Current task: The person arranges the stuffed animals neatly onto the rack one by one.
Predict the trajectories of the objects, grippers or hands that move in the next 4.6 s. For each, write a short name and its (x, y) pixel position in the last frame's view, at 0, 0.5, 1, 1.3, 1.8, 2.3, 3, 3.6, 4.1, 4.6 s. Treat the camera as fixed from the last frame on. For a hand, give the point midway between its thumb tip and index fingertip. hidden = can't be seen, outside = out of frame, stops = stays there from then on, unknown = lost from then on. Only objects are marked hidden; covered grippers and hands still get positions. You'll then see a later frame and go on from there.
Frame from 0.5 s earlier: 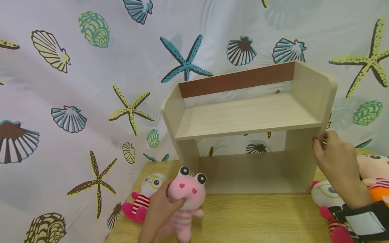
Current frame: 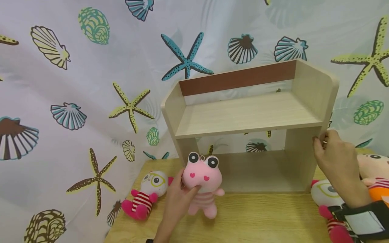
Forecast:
pink striped plush hippo: (202, 185) (213, 179) (217, 170) (216, 166) (214, 162) (215, 158) (214, 155) stops
left hand: (196, 173) (207, 168) (211, 160) (210, 156) (208, 152) (209, 149) (211, 144) (208, 141) (207, 141) (205, 141)

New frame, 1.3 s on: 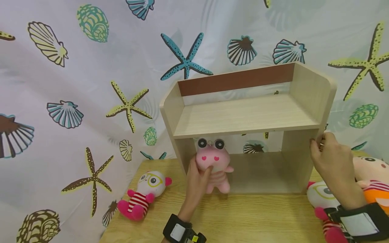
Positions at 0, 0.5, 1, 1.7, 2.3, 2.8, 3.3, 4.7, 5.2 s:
pink striped plush hippo: (214, 167) (213, 162) (213, 159) (212, 156) (212, 155) (212, 154) (211, 154) (209, 155) (209, 156)
left hand: (209, 157) (206, 153) (207, 150) (209, 145) (207, 142) (206, 142) (203, 142) (202, 147) (193, 153)

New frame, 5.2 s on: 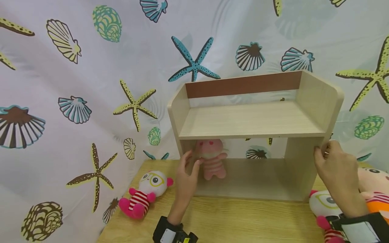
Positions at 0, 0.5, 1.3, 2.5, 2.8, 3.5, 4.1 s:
left hand: (197, 154) (185, 158) (161, 158) (148, 177) (149, 181) (154, 183) (155, 180)

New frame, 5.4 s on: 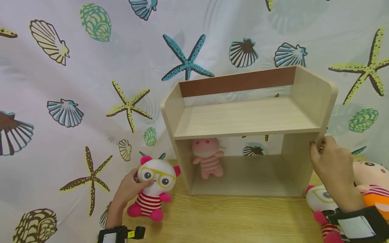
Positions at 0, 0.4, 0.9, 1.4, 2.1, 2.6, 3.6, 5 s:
plush panda with yellow glasses: (154, 189) (156, 190) (170, 188) (194, 188) (214, 179) (230, 173) (243, 167) (257, 161)
left hand: (153, 172) (156, 173) (168, 172) (190, 173) (208, 167) (222, 162) (235, 156) (248, 149)

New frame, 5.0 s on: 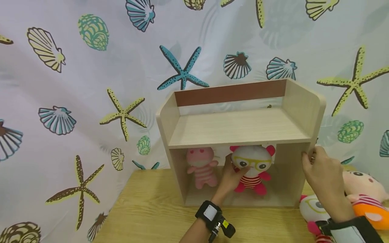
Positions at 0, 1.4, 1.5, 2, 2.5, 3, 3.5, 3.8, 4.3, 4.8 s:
plush panda with yellow glasses: (251, 169) (259, 167) (260, 167) (262, 167) stops
left hand: (242, 158) (251, 154) (251, 154) (253, 153) (254, 151) (253, 150) (246, 152) (243, 155) (240, 157) (240, 165)

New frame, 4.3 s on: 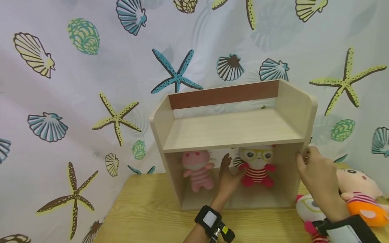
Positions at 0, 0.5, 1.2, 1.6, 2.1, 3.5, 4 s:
left hand: (236, 158) (235, 166) (214, 171) (188, 167) (172, 158) stops
right hand: (298, 152) (297, 152) (298, 152) (298, 153) (299, 152) (298, 156) (311, 172)

